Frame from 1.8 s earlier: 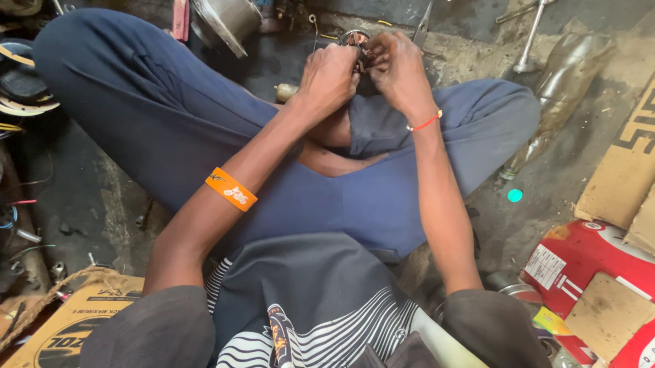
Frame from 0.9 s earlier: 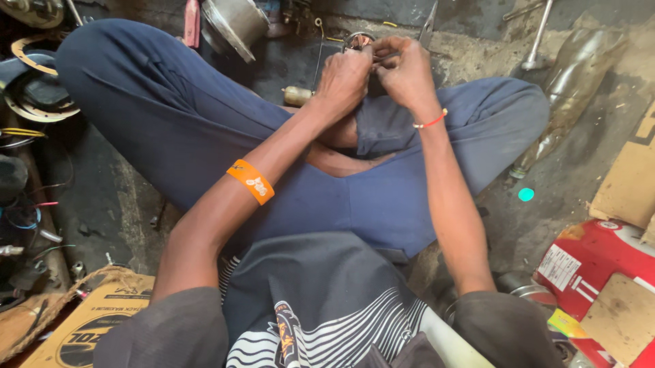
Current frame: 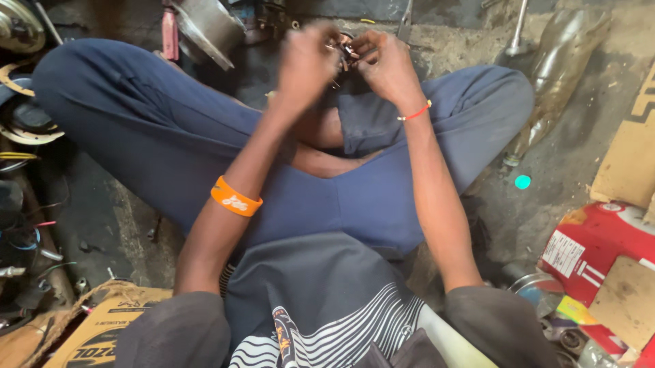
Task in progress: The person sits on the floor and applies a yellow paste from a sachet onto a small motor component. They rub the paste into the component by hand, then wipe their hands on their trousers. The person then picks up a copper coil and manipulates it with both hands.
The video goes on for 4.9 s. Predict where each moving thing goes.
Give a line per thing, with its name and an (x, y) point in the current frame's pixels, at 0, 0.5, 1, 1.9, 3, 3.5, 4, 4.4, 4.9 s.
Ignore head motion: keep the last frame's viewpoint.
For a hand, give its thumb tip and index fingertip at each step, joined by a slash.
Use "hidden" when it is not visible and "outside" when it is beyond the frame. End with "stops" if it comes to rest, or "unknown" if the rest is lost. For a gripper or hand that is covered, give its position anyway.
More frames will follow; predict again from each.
left hand: (336, 48)/(335, 30) (327, 53)/(323, 40) (322, 50)/(332, 43) (324, 54)/(334, 36) (332, 52)/(330, 37) (328, 44)/(330, 25) (336, 56)/(340, 32) (336, 49)/(341, 35) (337, 49)/(341, 34)
right hand: (363, 62)/(354, 47) (357, 59)/(356, 48) (348, 62)/(349, 56) (342, 64)/(337, 63) (368, 35)/(366, 22) (360, 53)/(355, 35) stops

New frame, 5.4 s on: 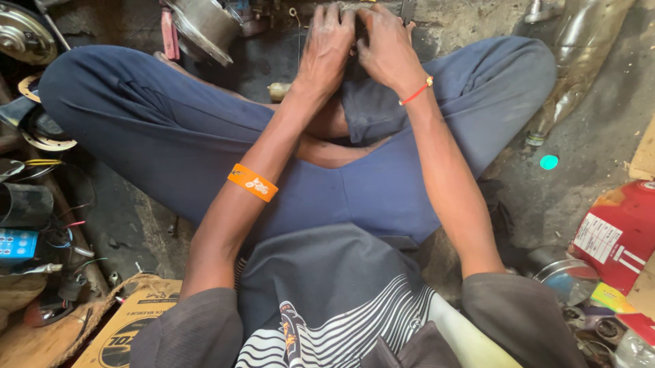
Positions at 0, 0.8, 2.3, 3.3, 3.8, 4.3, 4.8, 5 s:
small round motor component with copper coils: (355, 39) (348, 40) (351, 38) (345, 39) (345, 39) (345, 38) (343, 40) (338, 43)
left hand: (343, 40)/(347, 14) (339, 34)/(339, 14) (339, 37)/(342, 11) (333, 29)/(343, 6) (333, 20)/outside (339, 25)/(348, 6) (333, 22)/(350, 0) (321, 28)/(330, 12)
right hand: (363, 41)/(360, 18) (353, 32)/(357, 15) (361, 34)/(355, 16) (357, 36)/(348, 20) (364, 34)/(352, 17) (358, 33)/(355, 16) stops

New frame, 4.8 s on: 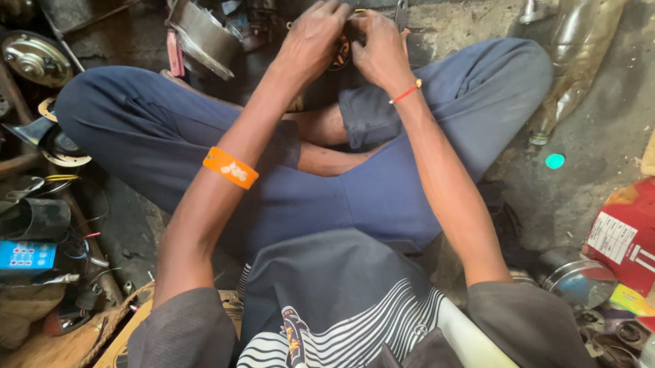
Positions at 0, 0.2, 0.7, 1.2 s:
left hand: (331, 33)/(347, 11) (320, 39)/(328, 23) (323, 52)/(325, 38) (326, 51)/(332, 35)

